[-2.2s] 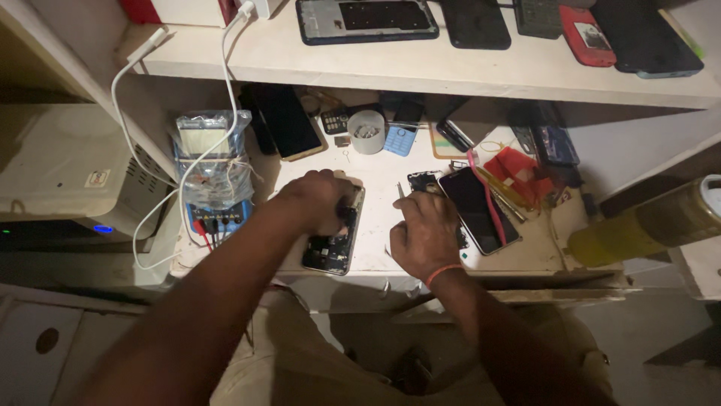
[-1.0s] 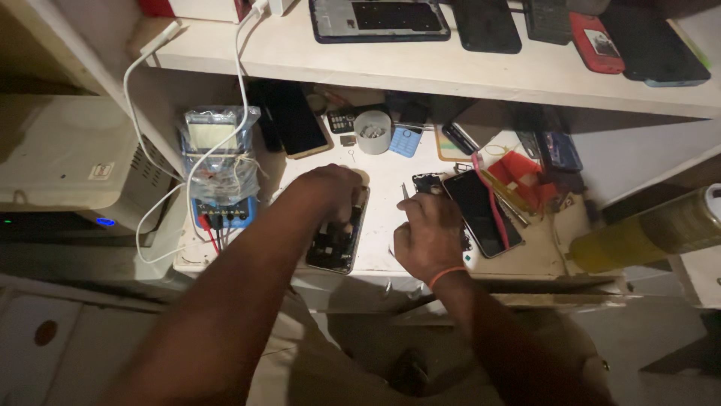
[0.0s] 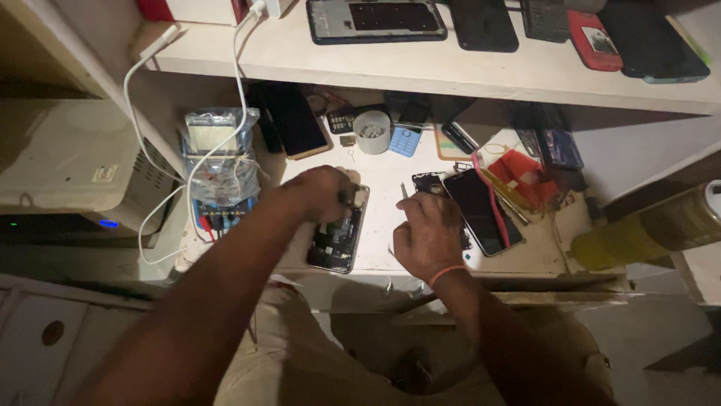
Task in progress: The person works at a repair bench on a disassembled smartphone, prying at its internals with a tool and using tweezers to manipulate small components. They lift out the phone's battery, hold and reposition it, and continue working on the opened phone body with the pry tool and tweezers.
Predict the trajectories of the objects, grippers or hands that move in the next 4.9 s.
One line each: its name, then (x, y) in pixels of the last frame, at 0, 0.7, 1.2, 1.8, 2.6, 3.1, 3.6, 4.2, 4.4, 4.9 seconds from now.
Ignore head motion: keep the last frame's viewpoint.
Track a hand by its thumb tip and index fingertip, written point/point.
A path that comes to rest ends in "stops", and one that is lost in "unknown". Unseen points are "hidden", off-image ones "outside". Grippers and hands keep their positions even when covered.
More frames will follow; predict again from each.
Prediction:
opened smartphone body: (339, 228) (340, 232) (340, 231) (340, 229) (317, 194) stops
black phone battery: (337, 233) (340, 231) (345, 224) (347, 140) (346, 210) (366, 231) (369, 236) stops
left hand: (346, 218)/(348, 204) (342, 205)/(333, 195) (352, 193)/(339, 180) (320, 126)/(320, 120) (342, 196)/(333, 178) (361, 218)/(362, 210) (365, 217)/(364, 213) (364, 204)/(367, 214) (364, 206)/(367, 216) (366, 205)/(368, 209)
right hand: (406, 228)/(401, 208) (405, 228)/(401, 207) (406, 227)/(401, 207) (405, 226)/(400, 207) (402, 224)/(398, 207) (390, 226)/(391, 203) (370, 256)/(387, 224) (377, 245)/(393, 227) (385, 233)/(394, 216) (389, 227)/(399, 213)

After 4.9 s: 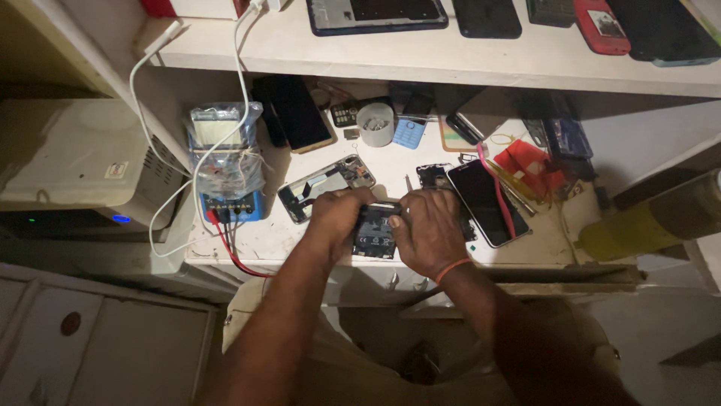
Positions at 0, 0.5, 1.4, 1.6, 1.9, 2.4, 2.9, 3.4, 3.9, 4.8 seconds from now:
black phone battery: (376, 231) (378, 234) (391, 241) (399, 245) (396, 246) (397, 248) (387, 219) (384, 209) (381, 222) (382, 226)
left hand: (371, 198)/(373, 202) (374, 201)/(377, 209) (385, 210)/(391, 215) (387, 211)/(395, 222) (381, 211)/(394, 217) (379, 213)/(390, 216) (367, 198)/(377, 204) (375, 227)/(379, 212) (356, 200)/(365, 199) (361, 204)/(366, 205)
right hand: (394, 219)/(404, 206) (403, 213)/(405, 208) (418, 210)/(413, 215) (431, 215)/(422, 220) (427, 204)/(422, 219) (433, 204)/(428, 224) (424, 206)/(406, 217) (393, 221)/(389, 219) (385, 224)/(398, 229) (396, 218)/(400, 224)

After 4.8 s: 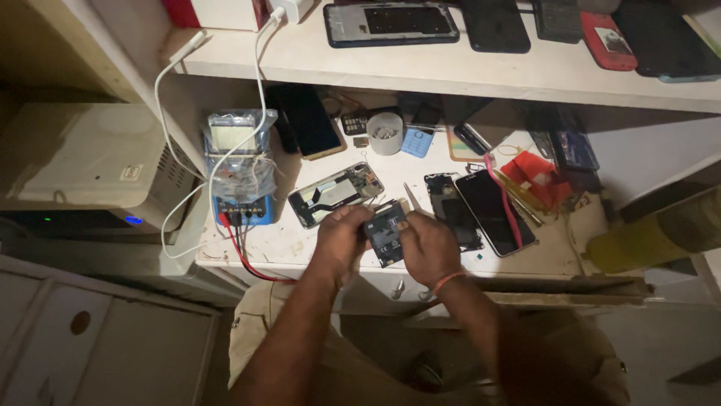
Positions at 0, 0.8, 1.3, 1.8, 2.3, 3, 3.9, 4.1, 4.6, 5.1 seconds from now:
left hand: (369, 211)/(373, 212) (365, 208)/(374, 210) (365, 207)/(373, 208) (359, 207)/(371, 208) (358, 208)/(372, 205) (370, 209)/(378, 211) (366, 207)/(380, 206) (366, 206)/(380, 205) (355, 201)/(377, 206) (358, 206)/(376, 207)

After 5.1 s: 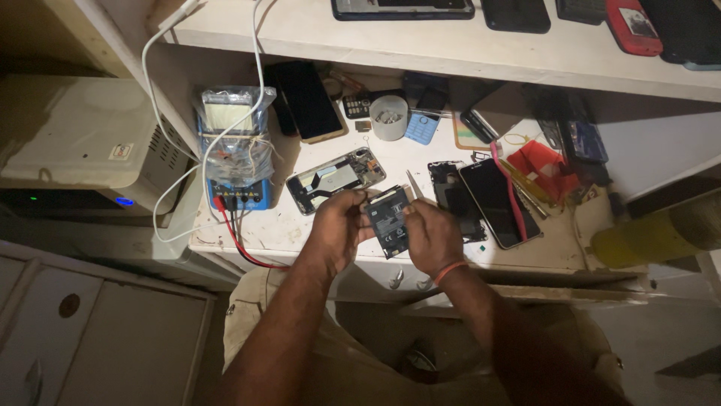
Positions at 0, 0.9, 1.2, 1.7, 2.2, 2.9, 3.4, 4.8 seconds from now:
black phone battery: (391, 222) (391, 222) (391, 222) (389, 223) (388, 224) (386, 228) (389, 222) (397, 202)
left hand: (357, 194)/(377, 195) (374, 197)/(371, 202) (371, 195)/(380, 198) (369, 196)/(382, 196) (368, 197)/(378, 198) (372, 195)/(379, 199) (370, 188)/(384, 197) (390, 230)/(390, 212)
right hand: (410, 210)/(409, 222) (410, 209)/(410, 221) (410, 210)/(410, 223) (408, 210)/(411, 221) (407, 212)/(406, 223) (405, 215)/(405, 229) (412, 211)/(408, 219) (414, 196)/(407, 207)

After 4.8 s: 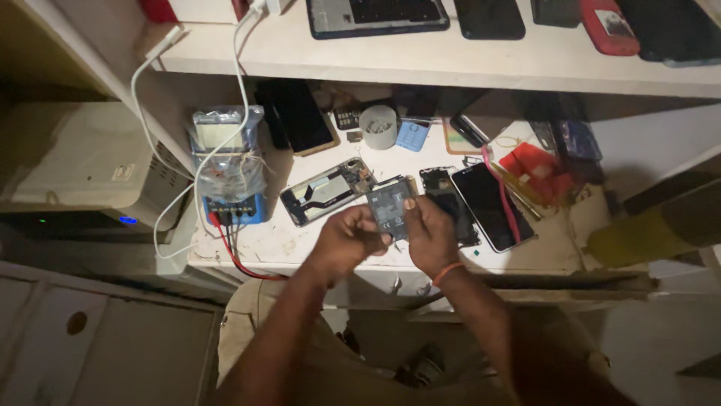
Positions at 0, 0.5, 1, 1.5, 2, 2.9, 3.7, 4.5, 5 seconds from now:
black phone battery: (393, 209) (396, 210) (397, 209) (395, 208) (394, 209) (394, 210) (372, 235) (363, 228) (366, 227)
metal tweezers: (407, 194) (407, 194) (407, 194) (407, 194) (407, 194) (407, 194) (407, 194) (413, 193) (426, 225)
left hand: (387, 237)/(387, 219) (384, 240)/(393, 223) (380, 239)/(395, 222) (386, 236)/(394, 225) (386, 236)/(393, 226) (380, 240)/(391, 226) (378, 223)/(363, 193) (373, 250)/(380, 219) (377, 254)/(382, 217)
right hand: (408, 203)/(403, 214) (410, 203)/(407, 216) (411, 201)/(402, 212) (409, 201)/(407, 210) (408, 202)/(407, 210) (406, 203)/(405, 213) (403, 234)/(404, 238) (418, 198)/(425, 200) (435, 236)/(427, 218)

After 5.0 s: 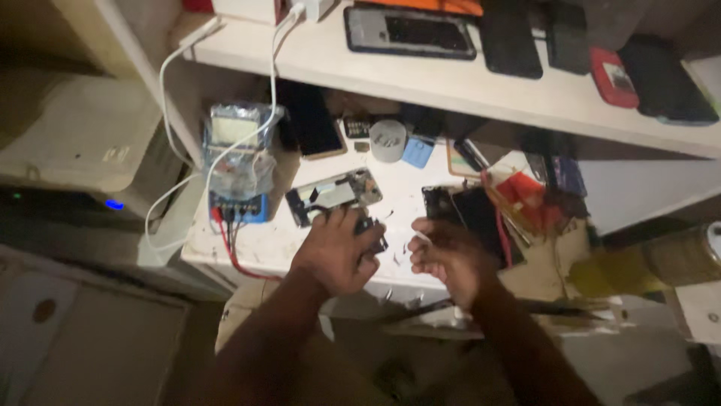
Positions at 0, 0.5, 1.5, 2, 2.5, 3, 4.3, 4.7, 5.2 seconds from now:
metal tweezers: (424, 240) (415, 260) (414, 256) (422, 246) (427, 255) stops
left hand: (371, 264)/(379, 227) (362, 263)/(372, 223) (366, 262)/(375, 224) (362, 265)/(374, 227) (378, 262)/(365, 218) stops
right hand: (428, 251)/(422, 233) (406, 266)/(399, 251) (402, 259)/(398, 250) (403, 251)/(400, 241) (409, 259)/(405, 251) (403, 252)/(401, 247) (405, 258)/(403, 250) stops

